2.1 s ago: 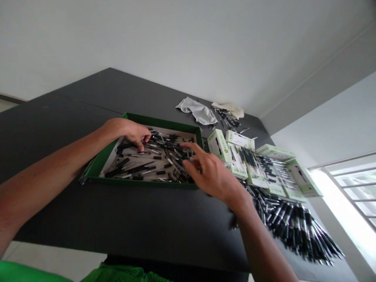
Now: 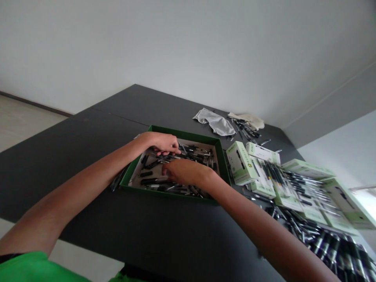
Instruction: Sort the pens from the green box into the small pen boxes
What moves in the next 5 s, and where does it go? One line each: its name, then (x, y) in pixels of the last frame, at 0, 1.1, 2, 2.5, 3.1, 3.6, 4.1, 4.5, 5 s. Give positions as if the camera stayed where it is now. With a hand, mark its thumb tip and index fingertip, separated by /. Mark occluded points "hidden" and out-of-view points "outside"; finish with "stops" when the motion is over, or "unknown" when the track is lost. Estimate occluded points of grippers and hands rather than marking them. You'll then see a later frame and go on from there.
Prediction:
left hand: (182, 155)/(172, 157) (187, 143)/(177, 149) (180, 150)/(181, 156) (179, 147)/(180, 149) (181, 142)/(178, 148) (177, 145)/(177, 152) (179, 151)/(186, 158) stops
right hand: (170, 177)/(162, 176) (197, 155)/(192, 148) (198, 158)/(190, 160) (197, 156)/(193, 150) (203, 148)/(197, 146) (222, 147)/(214, 147) (210, 161)/(203, 164) (208, 167)/(201, 165) (209, 143)/(200, 136)

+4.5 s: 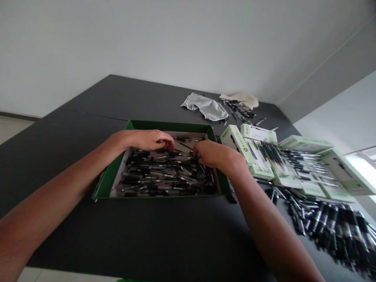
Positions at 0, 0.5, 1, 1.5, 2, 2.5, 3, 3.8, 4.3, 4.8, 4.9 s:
handful of black pen caps: (161, 141) (162, 141) (161, 144) (165, 155) (163, 154) hidden hidden (170, 140) (163, 143) (145, 118) (143, 118)
left hand: (165, 145)/(173, 151) (167, 146)/(173, 150) (170, 150)/(172, 151) (177, 162)/(180, 166) (164, 158)/(169, 159) (155, 176)/(160, 173) (147, 173)/(143, 177) (179, 131)/(178, 148) (180, 123)/(184, 138) (154, 110)/(142, 106) (154, 111)/(142, 106)
right hand: (201, 158)/(194, 156) (195, 132)/(184, 125) (213, 130)/(200, 132) (196, 153)/(182, 153) (192, 170)/(182, 169) (194, 163)/(189, 162) (178, 166)/(177, 165) (182, 122)/(175, 121) (167, 130)/(152, 110) (158, 162)/(155, 166) (157, 163)/(155, 167)

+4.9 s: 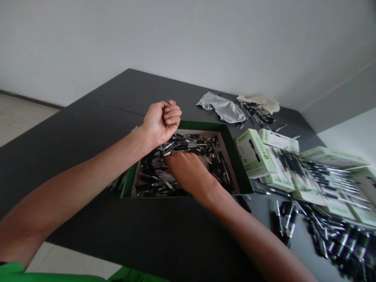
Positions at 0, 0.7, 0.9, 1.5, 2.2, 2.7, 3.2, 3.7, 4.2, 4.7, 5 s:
handful of black pen caps: (165, 114) (176, 127) (168, 120) (170, 117) (171, 118) (175, 126) (174, 122) (170, 119) (181, 128) (182, 130) (178, 130)
black pen cap: hidden hidden hidden (200, 162) (205, 155) (209, 149) (222, 126) (220, 124) (218, 122) (184, 130) hidden
heap of black and clear pens: (178, 168) (186, 167) stops
left hand: (175, 108)/(167, 102) (182, 116)/(184, 105) (174, 109)/(166, 107) (179, 110)/(170, 108) (182, 112)/(173, 109) (186, 118)/(179, 108) (185, 118)/(178, 109) (182, 115)/(173, 108) (187, 122)/(183, 111) (186, 122)/(184, 113) (189, 122)/(190, 114)
right hand: (173, 161)/(170, 164) (193, 125)/(185, 117) (198, 129)/(183, 118) (208, 164)/(204, 170) unknown

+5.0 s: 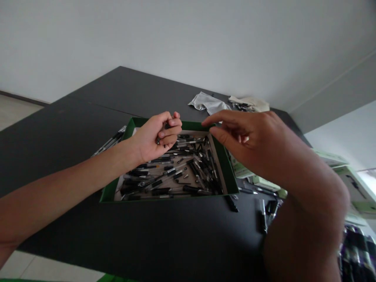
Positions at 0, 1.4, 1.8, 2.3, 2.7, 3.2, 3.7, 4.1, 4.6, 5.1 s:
handful of black pen caps: (164, 131) (169, 136) (160, 124) (160, 129) (160, 130) (160, 131) (156, 127) stops
left hand: (176, 122)/(175, 115) (173, 126)/(171, 117) (170, 118)/(158, 114) (173, 123)/(164, 115) (172, 122)/(163, 115) (173, 122)/(162, 115) (168, 116)/(157, 110) stops
right hand: (215, 132)/(204, 132) (185, 137)/(171, 125) (192, 163)/(187, 165) (185, 180)/(184, 180) (171, 160)/(166, 154) (174, 169)/(176, 175) (175, 177)/(167, 181) (182, 164)/(174, 156) (189, 152)/(182, 140) (187, 149)/(179, 149)

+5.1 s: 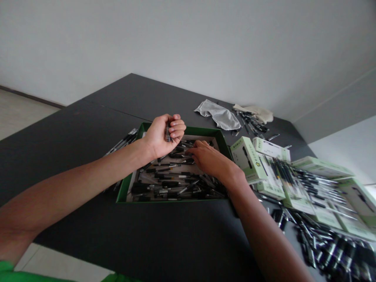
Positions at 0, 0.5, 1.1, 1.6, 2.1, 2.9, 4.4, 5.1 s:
handful of black pen caps: (168, 132) (168, 132) (169, 133) (173, 135) (173, 138) (168, 130) (172, 134) (171, 125)
black pen cap: hidden hidden (200, 167) (207, 125) hidden hidden hidden hidden
left hand: (180, 123)/(170, 116) (180, 124)/(170, 117) (180, 123)/(170, 118) (183, 128)/(176, 121) (181, 125)/(173, 121) (177, 123)/(169, 119) (180, 123)/(175, 117) (179, 116)/(176, 109)
right hand: (194, 154)/(185, 154) (195, 154)/(189, 154) (202, 171)/(195, 170) (209, 130)/(204, 126) (171, 123)/(171, 116) (211, 146)/(206, 148) (178, 124)/(163, 122) (201, 136)/(197, 140)

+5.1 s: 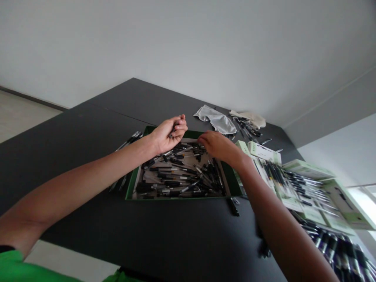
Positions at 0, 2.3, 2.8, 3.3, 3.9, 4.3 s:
handful of black pen caps: (175, 129) (167, 124) stops
left hand: (182, 121)/(180, 115) (175, 116)/(170, 112) stops
right hand: (201, 139)/(197, 143) (174, 153)/(161, 149) (171, 154)/(166, 155) (177, 154)/(170, 159) (178, 152)/(172, 150) (180, 154)/(173, 153)

